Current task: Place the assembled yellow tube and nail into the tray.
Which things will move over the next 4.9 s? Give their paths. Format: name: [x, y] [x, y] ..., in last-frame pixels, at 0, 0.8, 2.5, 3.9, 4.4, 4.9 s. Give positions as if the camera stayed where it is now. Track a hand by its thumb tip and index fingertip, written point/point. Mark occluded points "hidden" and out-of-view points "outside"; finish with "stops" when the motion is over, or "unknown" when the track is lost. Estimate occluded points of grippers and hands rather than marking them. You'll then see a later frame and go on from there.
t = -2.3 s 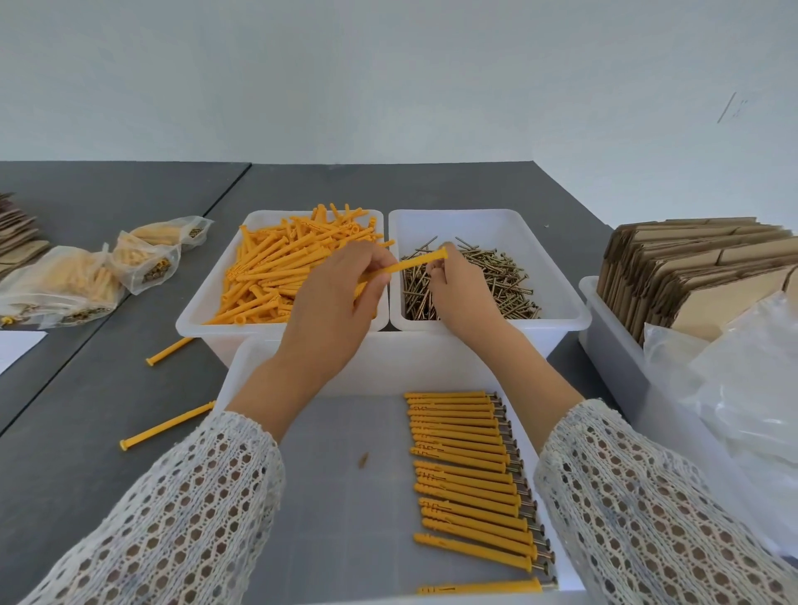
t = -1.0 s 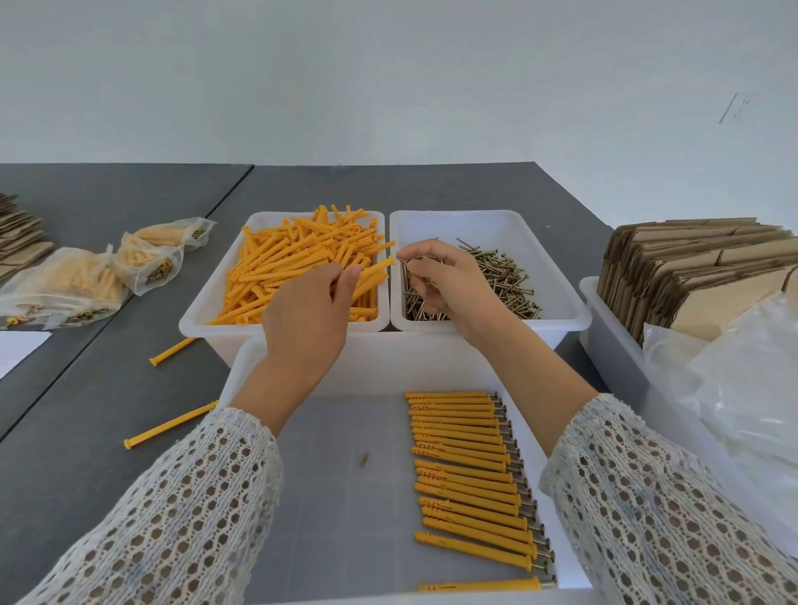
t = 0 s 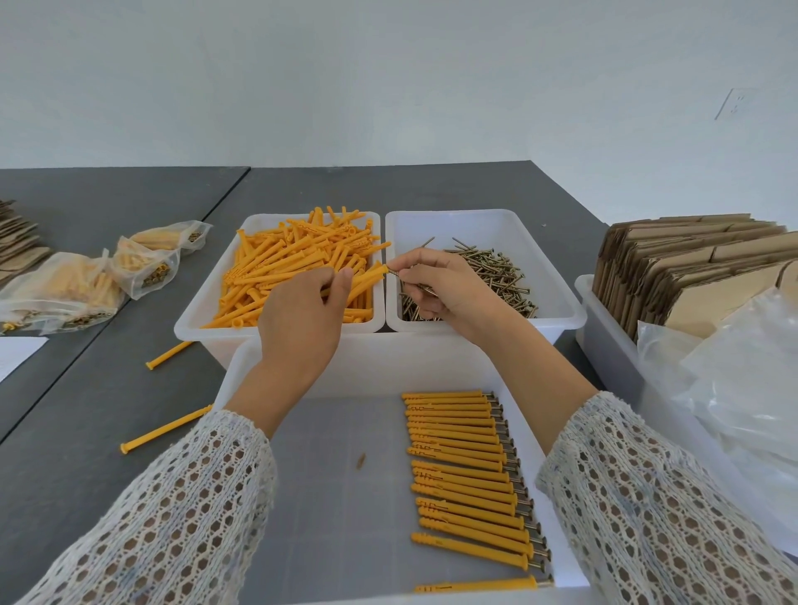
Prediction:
yellow plastic tube: [360, 281] [354, 289] hidden hidden [484, 579] [484, 579]
metal nail: [394, 271] [395, 286] hidden hidden [546, 577] [546, 577]
right hand: [403, 274]/[389, 272] [398, 284]/[395, 289] unknown

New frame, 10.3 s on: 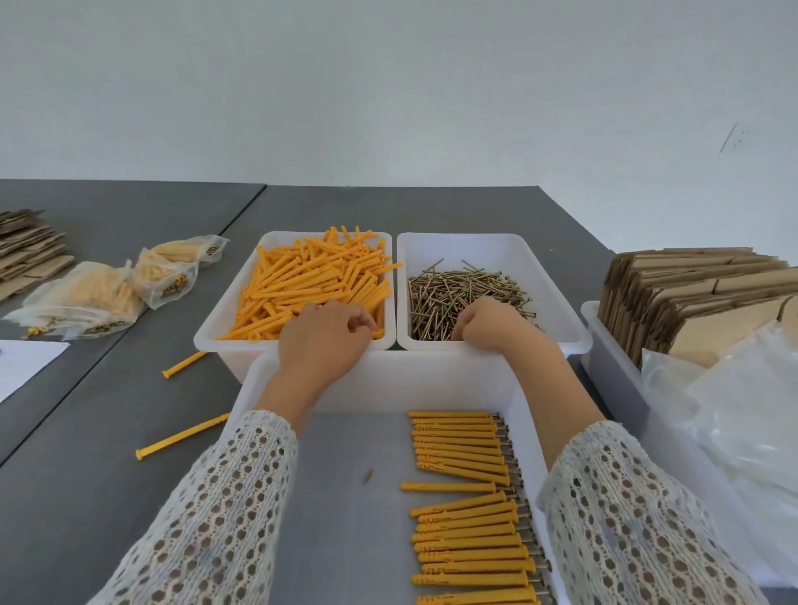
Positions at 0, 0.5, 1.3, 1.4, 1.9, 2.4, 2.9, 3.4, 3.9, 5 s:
yellow plastic tube: hidden hidden [380, 311] [383, 309] [380, 303] [379, 302] [380, 303] [382, 300] [377, 285] [324, 419]
metal nail: hidden hidden [414, 286] [415, 285] [420, 280] [420, 280] [420, 277] [401, 285] [363, 252] [294, 418]
left hand: [358, 326]/[374, 328] [359, 322]/[375, 325] [371, 313]/[381, 306] [374, 312]/[382, 306] [374, 309]/[383, 300] [374, 306]/[383, 297] [378, 304]/[387, 295] [384, 301]/[390, 293] [372, 269]/[377, 267] [287, 259]/[304, 260]
right hand: [476, 331]/[461, 338] [487, 306]/[468, 300] [447, 266]/[447, 266] [443, 269]/[441, 270] [464, 256]/[462, 257] [458, 258]/[456, 259] [459, 253]/[458, 256] [416, 273]/[417, 276] [369, 289]/[373, 321] [331, 402]/[327, 396]

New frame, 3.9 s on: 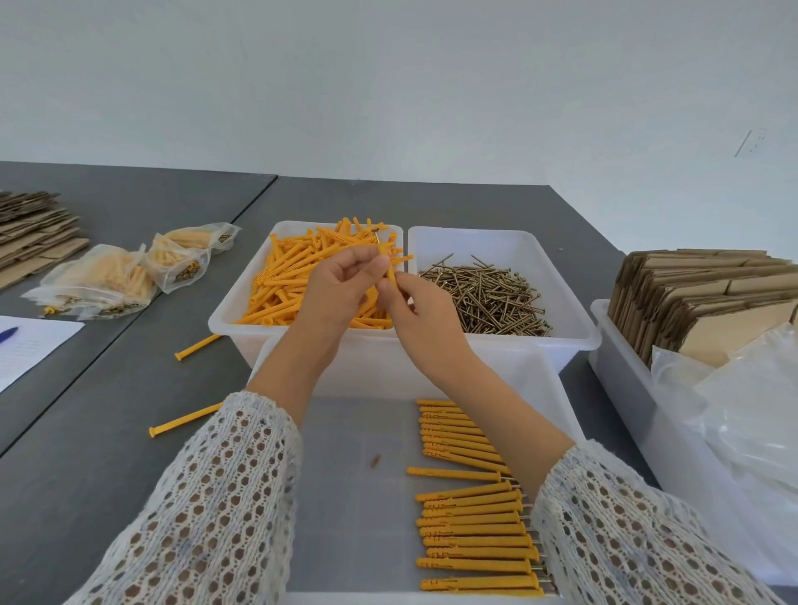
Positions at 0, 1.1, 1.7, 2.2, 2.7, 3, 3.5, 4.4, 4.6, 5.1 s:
yellow plastic tube: [390, 274] [332, 405] [347, 403] stops
metal nail: [378, 241] [303, 403] stops
metal nail: hidden hidden hidden hidden hidden hidden hidden [441, 264] [435, 264] [411, 282]
left hand: [385, 258]/[391, 257] [301, 246]/[318, 247] [312, 251]/[326, 250] [315, 252]/[327, 251] [331, 263]/[345, 261] [355, 284]/[371, 278] [353, 289]/[361, 289] [366, 304]/[363, 309] [358, 308]/[363, 303] [377, 282]/[379, 288]
right hand: [382, 278]/[384, 311] [340, 389]/[336, 384] [439, 274]/[442, 293] [458, 313]/[464, 327] [449, 320]/[455, 335] [449, 321]/[455, 323] [452, 324]/[462, 322] [453, 271]/[449, 277] [447, 272]/[441, 278] [423, 278]/[409, 279]

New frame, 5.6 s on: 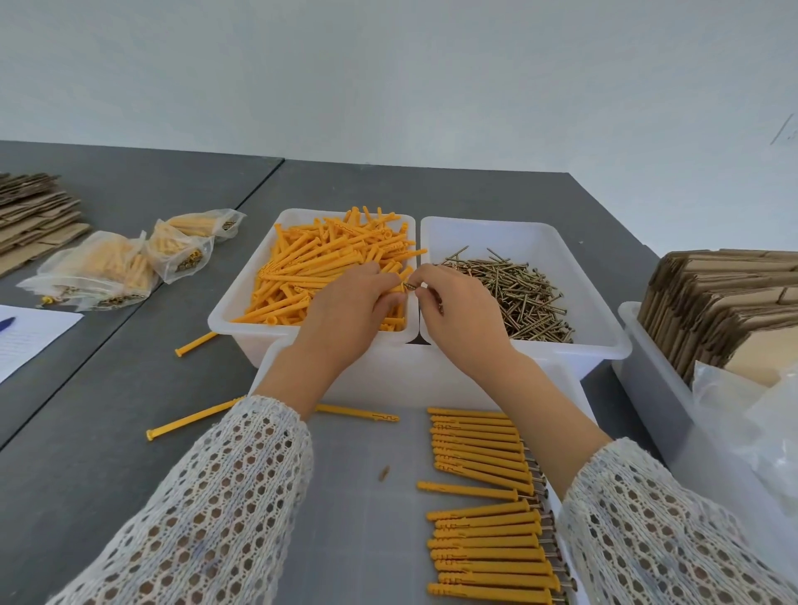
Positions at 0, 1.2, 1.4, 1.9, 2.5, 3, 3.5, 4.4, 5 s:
yellow plastic tube: [399, 287] hidden hidden [386, 254] [383, 316] hidden hidden [357, 418] [357, 418]
metal nail: [416, 286] hidden hidden [393, 218] [378, 264] hidden hidden [311, 412] [311, 412]
left hand: [401, 289]/[389, 303] [413, 295]/[410, 301] [407, 293]/[413, 295] [388, 259]/[400, 256] [361, 232]/[390, 239] [341, 249]/[365, 252] [360, 260]/[382, 265] [347, 298]/[350, 284] [354, 287]/[360, 281]
right hand: [423, 284]/[411, 286] [432, 293]/[431, 290] [433, 296]/[421, 283] [414, 289]/[397, 250] [377, 296]/[381, 327] [368, 426]/[359, 429] [351, 402]/[338, 395] [448, 309]/[461, 291] [450, 310]/[481, 286]

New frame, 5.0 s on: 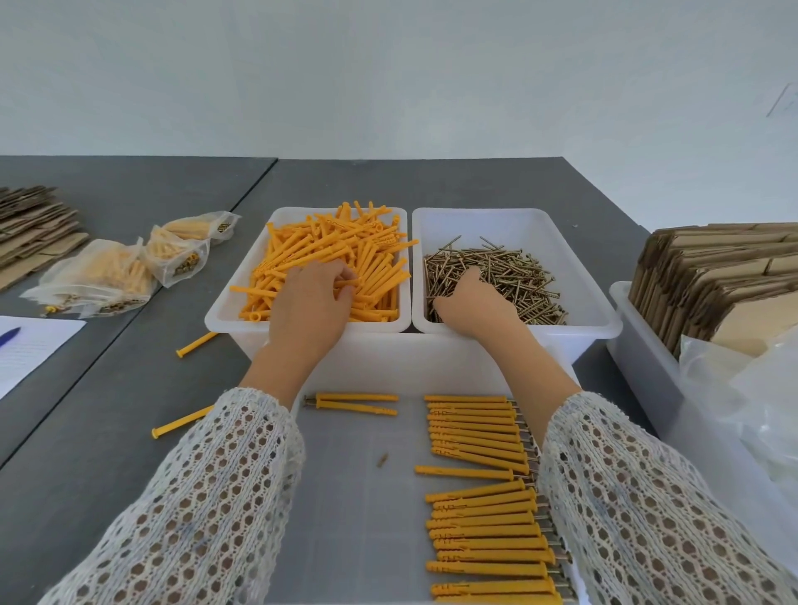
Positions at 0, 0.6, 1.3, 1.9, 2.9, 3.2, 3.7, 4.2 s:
yellow plastic tube: [345, 282] [381, 259] [394, 280] [396, 279] [382, 262] [350, 317] [312, 463] [312, 429]
metal nail: hidden hidden [443, 257] [444, 255] [382, 234] [362, 261] hidden hidden
left hand: [346, 280]/[352, 274] [373, 264]/[380, 246] [377, 275]/[390, 262] [387, 281]/[406, 267] [386, 248]/[402, 241] [316, 221]/[375, 240] [325, 224]/[371, 237] [342, 229]/[378, 244]
right hand: [442, 298]/[473, 274] [432, 291]/[435, 282] [464, 245]/[466, 227] [469, 242]/[471, 232] [385, 272]/[383, 283] [346, 307]/[346, 321] [341, 454]/[340, 456] [343, 408]/[330, 404]

